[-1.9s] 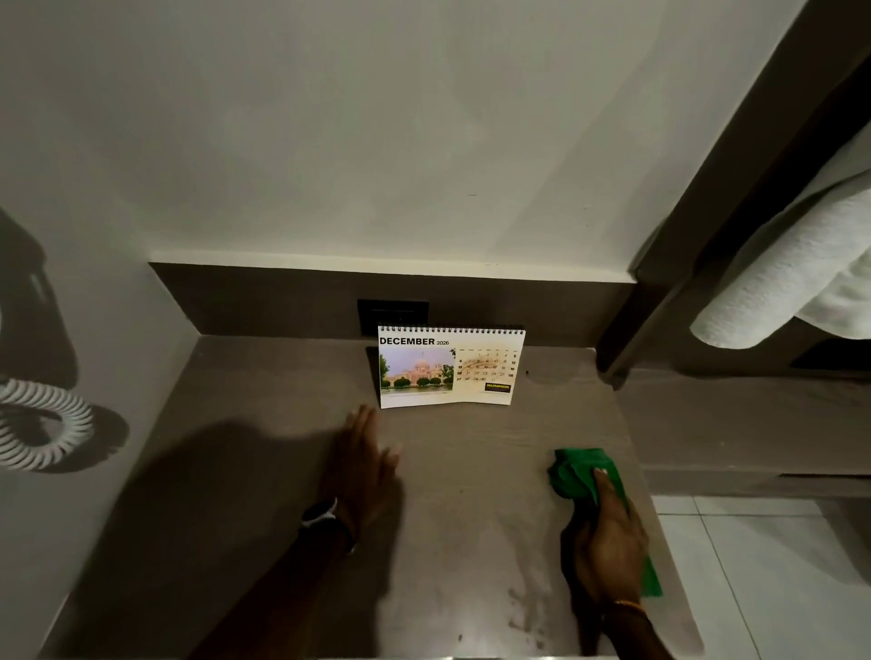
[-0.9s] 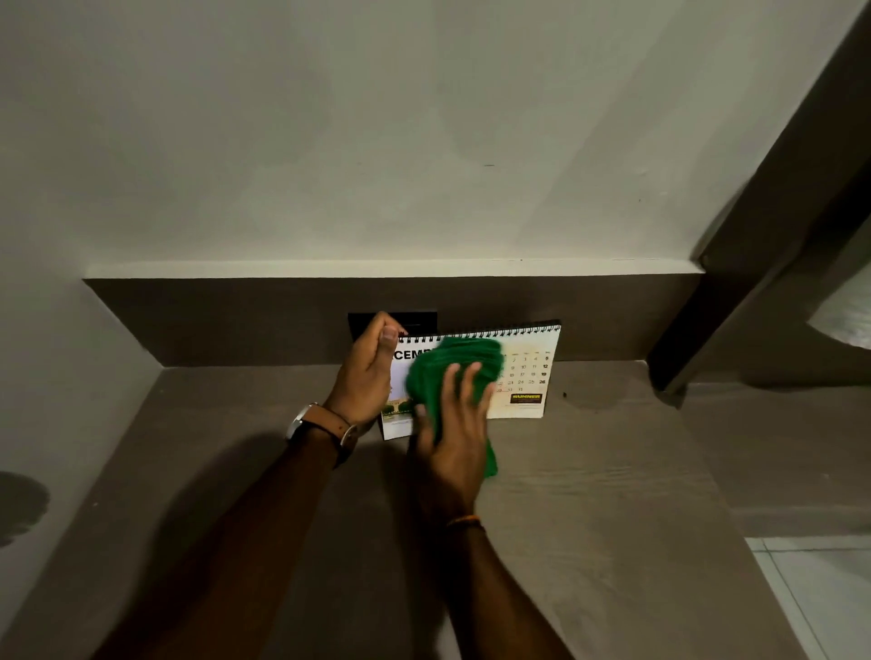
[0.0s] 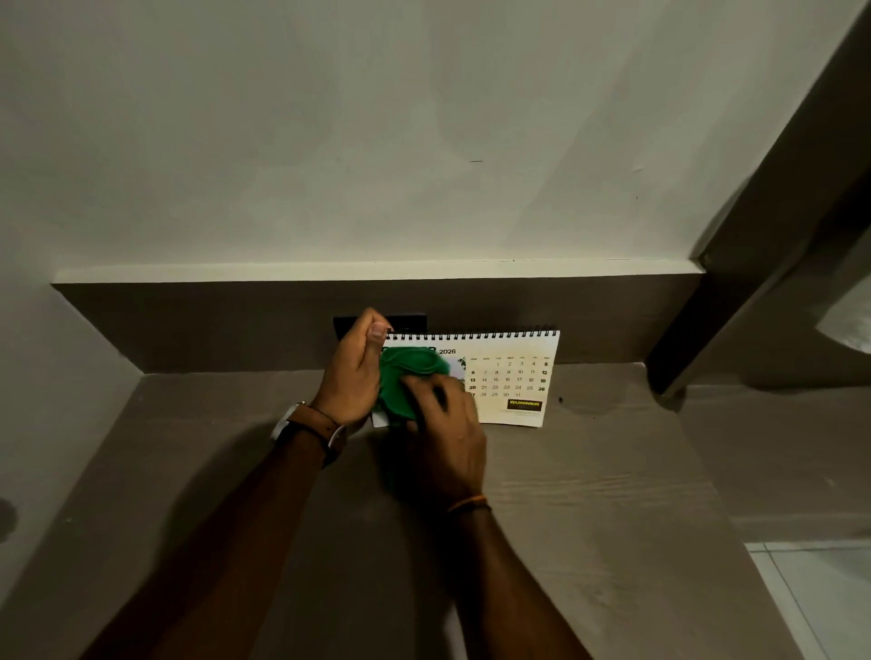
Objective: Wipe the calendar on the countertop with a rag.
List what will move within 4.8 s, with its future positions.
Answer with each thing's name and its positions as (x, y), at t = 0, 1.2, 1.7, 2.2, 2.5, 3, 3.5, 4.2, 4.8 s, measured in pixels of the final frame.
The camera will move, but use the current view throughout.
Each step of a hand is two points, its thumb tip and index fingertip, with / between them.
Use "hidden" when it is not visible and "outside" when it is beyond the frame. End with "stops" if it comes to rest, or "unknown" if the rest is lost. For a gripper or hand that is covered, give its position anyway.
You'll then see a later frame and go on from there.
spiral-bound desk calendar: (465, 378) (455, 368) stops
green rag: (411, 389) (428, 439) (461, 401) (448, 413) (485, 394) (491, 398) (489, 389) (389, 408) (373, 413)
right hand: (405, 419)/(408, 374) (449, 430)/(444, 398) (474, 390)/(479, 362) (469, 402)/(465, 373) (510, 382)/(518, 357) (515, 385)/(516, 360) (514, 372)/(514, 347) (404, 402)/(393, 378) (382, 414)/(374, 398)

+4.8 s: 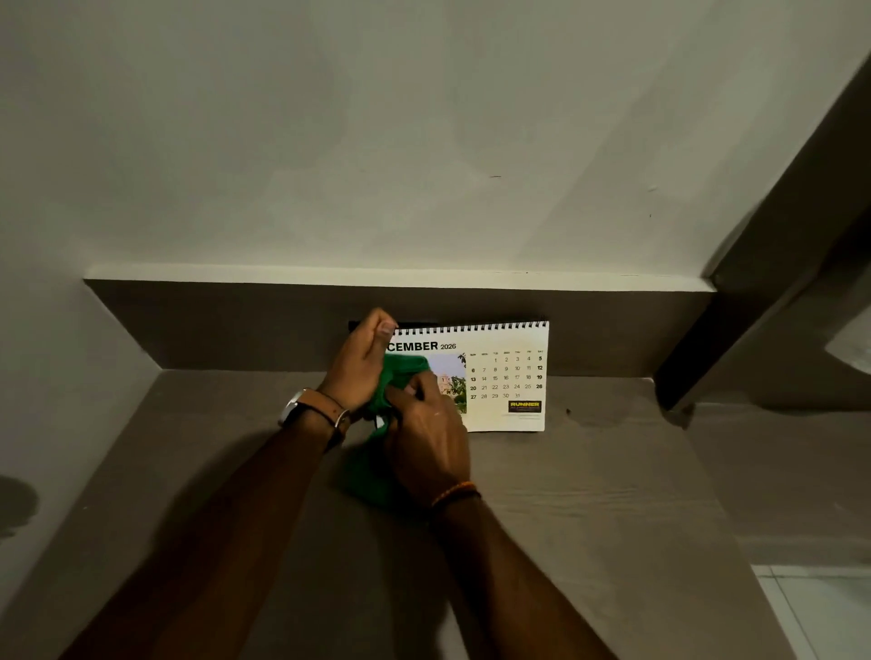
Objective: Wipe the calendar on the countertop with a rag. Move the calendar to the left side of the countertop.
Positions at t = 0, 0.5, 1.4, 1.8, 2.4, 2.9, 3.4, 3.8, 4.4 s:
spiral-bound desk calendar: (463, 378) (460, 376) (462, 377) (463, 377) (465, 393) (464, 409) (456, 415) (456, 420) (451, 422)
green rag: (386, 415) (476, 401) (507, 409) (420, 439) (602, 541) (645, 557) stops
left hand: (389, 319)/(391, 340) (388, 322)/(393, 341) (390, 321)/(394, 342) (392, 321)/(394, 340) (394, 327)/(402, 343) (386, 348)/(399, 346) (377, 408)/(360, 399) (378, 430)/(382, 415) (372, 431)/(346, 474)
right hand: (392, 418)/(385, 401) (500, 386)/(492, 359) (536, 396)/(532, 371) (431, 441)/(421, 414) (592, 549)/(597, 519) (533, 412)/(546, 406) (521, 425)/(538, 417) (490, 448)/(502, 421) (496, 441)/(503, 425)

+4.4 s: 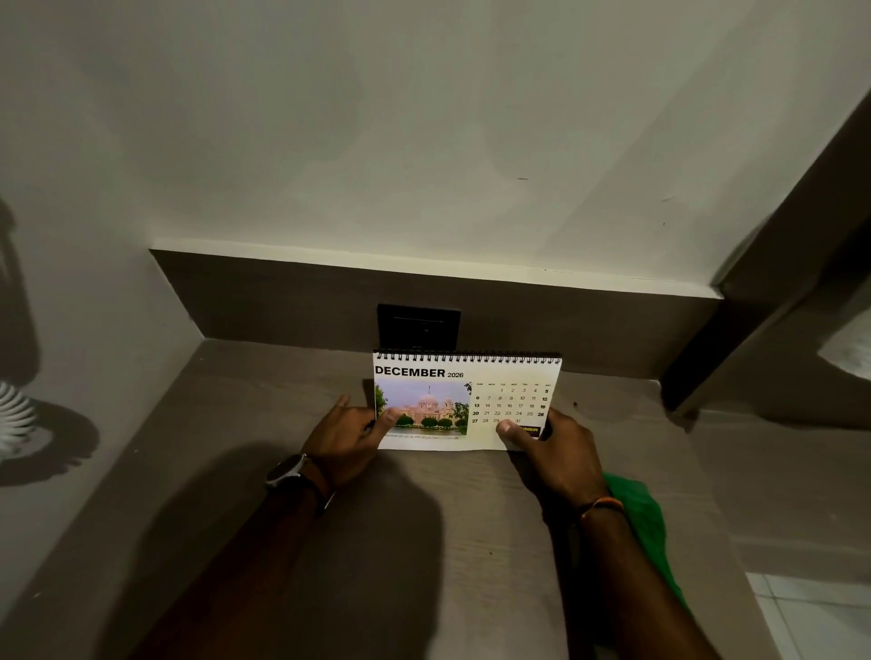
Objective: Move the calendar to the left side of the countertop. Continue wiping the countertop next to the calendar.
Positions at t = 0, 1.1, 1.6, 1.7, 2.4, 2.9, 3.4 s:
spiral-bound desk calendar: (465, 401) (275, 388) (275, 389) (273, 389) (265, 396) stops
green rag: (642, 536) (642, 536) (642, 536) (642, 536) (623, 580) (685, 634) outside
left hand: (394, 404)/(367, 441) (191, 437)/(195, 427) (194, 438)/(195, 441) (196, 437)/(196, 441) (508, 540)/(476, 471) stops
right hand: (506, 421)/(513, 410) (331, 394)/(340, 385) (407, 409)/(414, 377) (513, 432)/(507, 402) (644, 539)/(641, 552) (703, 572)/(680, 551) (702, 624)/(759, 617)

